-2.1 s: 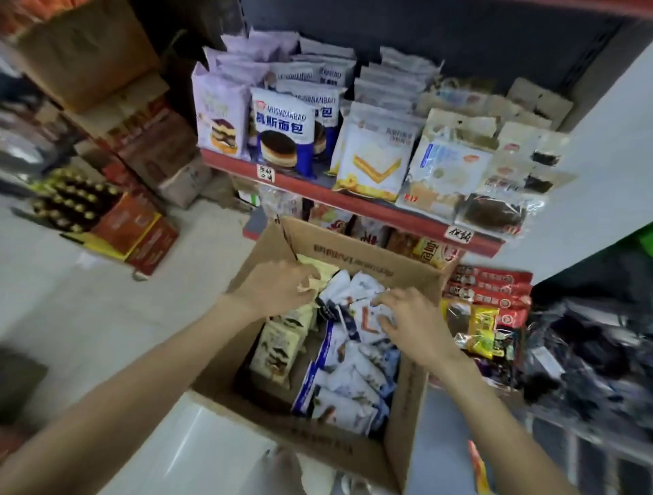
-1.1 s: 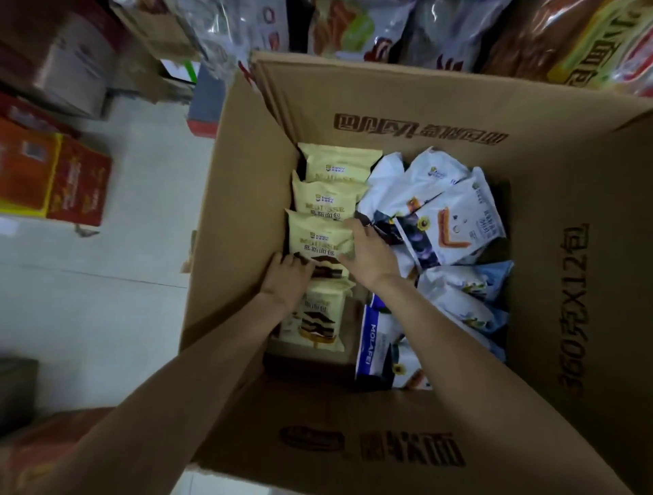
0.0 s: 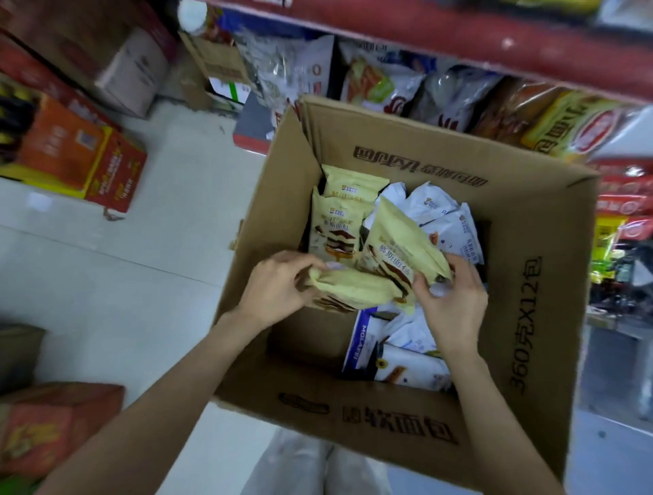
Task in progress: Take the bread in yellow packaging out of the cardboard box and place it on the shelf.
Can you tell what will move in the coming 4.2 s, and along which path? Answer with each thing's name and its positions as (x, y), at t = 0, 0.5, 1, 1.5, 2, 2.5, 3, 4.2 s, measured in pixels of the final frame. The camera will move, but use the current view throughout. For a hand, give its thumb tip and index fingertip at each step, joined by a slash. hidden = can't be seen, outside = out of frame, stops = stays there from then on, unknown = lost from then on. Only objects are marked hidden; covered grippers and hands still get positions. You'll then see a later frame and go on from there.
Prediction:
yellow mousse bread bag: (349, 289) (266, 248) hidden hidden hidden hidden hidden hidden
yellow mousse bread bag: (402, 253) (625, 305) hidden hidden hidden hidden hidden hidden
left hand: (318, 292)/(325, 268) (201, 167)/(210, 162) unknown
right hand: (418, 272)/(434, 261) outside unknown

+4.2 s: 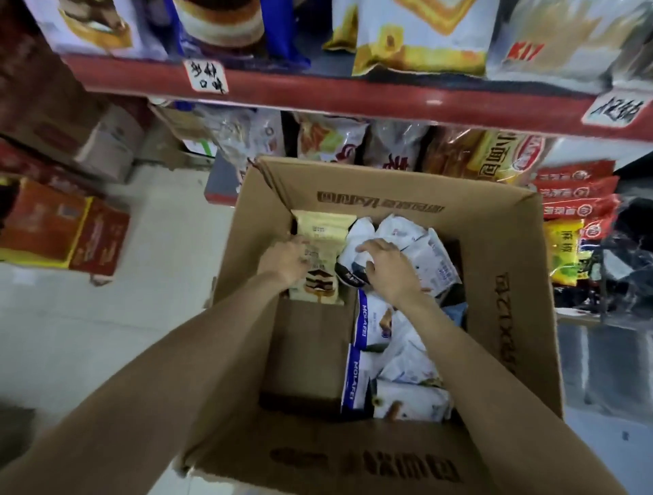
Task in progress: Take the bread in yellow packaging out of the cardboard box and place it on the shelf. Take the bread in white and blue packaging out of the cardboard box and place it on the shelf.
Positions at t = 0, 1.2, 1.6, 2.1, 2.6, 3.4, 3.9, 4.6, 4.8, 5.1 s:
yellow mousse bread bag: (316, 272) (299, 322) (285, 296) hidden hidden hidden hidden hidden hidden hidden
yellow mousse bread bag: (324, 228) (320, 258) (427, 297) hidden hidden hidden hidden hidden hidden hidden
white blueberry toast bag: (431, 263) (431, 263) (431, 263) (431, 263) (431, 263) (431, 263) (431, 263) (431, 263) (431, 263) (412, 272)
left hand: (310, 260)/(309, 240) (282, 300)/(282, 283) (236, 277)/(238, 275) unknown
right hand: (372, 262)/(358, 247) (360, 268)/(364, 268) (486, 268)/(492, 278) unknown

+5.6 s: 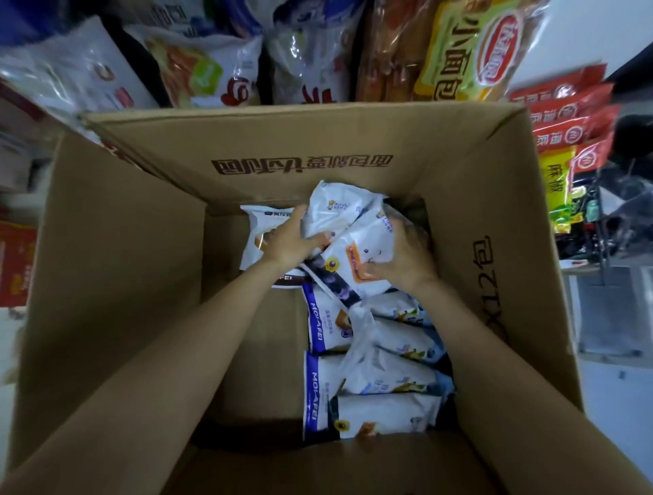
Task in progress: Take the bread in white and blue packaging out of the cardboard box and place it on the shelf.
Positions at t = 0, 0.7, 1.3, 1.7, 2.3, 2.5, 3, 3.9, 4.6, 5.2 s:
white blueberry toast bag: (335, 214) (280, 230) (0, 368) hidden hidden hidden hidden hidden hidden hidden
white blueberry toast bag: (357, 257) (318, 300) (369, 321) hidden hidden hidden hidden hidden hidden hidden
left hand: (331, 230)/(311, 205) (254, 229)/(254, 223) outside unknown
right hand: (361, 263)/(387, 211) (344, 300)/(341, 274) (414, 350)/(453, 278) unknown

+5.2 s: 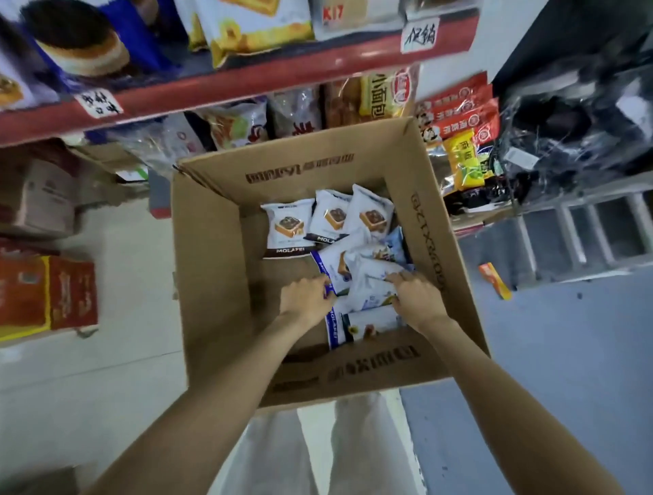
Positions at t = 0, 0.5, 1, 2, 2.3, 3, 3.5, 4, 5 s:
white blueberry toast bag: (372, 324) (372, 324) (370, 323) (250, 217) (171, 183) hidden hidden hidden hidden
light blue and white toast bag: (373, 294) (373, 294) (376, 295) (366, 225) (325, 169) hidden hidden hidden hidden
left hand: (333, 287)/(330, 281) (366, 314)/(355, 296) (354, 323)/(357, 306) (208, 237)/(212, 245) (156, 238)/(150, 215) unknown
right hand: (396, 288)/(388, 271) (391, 309)/(388, 272) (386, 297)/(385, 284) (377, 232)/(391, 224) (344, 181)/(357, 161) unknown

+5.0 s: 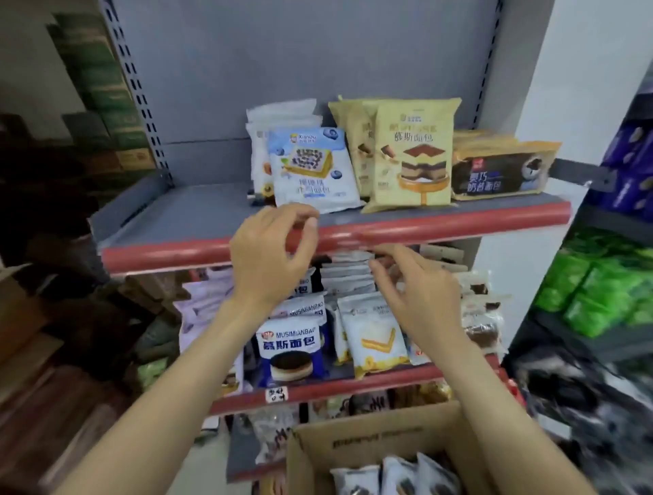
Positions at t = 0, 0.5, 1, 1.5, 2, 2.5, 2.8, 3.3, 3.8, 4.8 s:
light blue and white toast bag: outside outside outside outside outside outside (463, 452) (494, 186) (296, 161) hidden
light blue and white toast bag: outside outside outside outside outside (361, 483) (324, 402) (261, 235) (181, 190) (298, 152)
left hand: (310, 211)/(316, 210) outside/(396, 488) outside outside outside outside/(340, 475) (311, 420)/(298, 399) (234, 249)/(231, 230) (153, 205)/(149, 191) (275, 153)/(268, 146)
right hand: (374, 255)/(376, 247) outside outside outside outside (487, 483)/(486, 483) (464, 445)/(450, 411) (448, 201)/(478, 146) (309, 135)/(284, 133) (327, 185)/(325, 152)

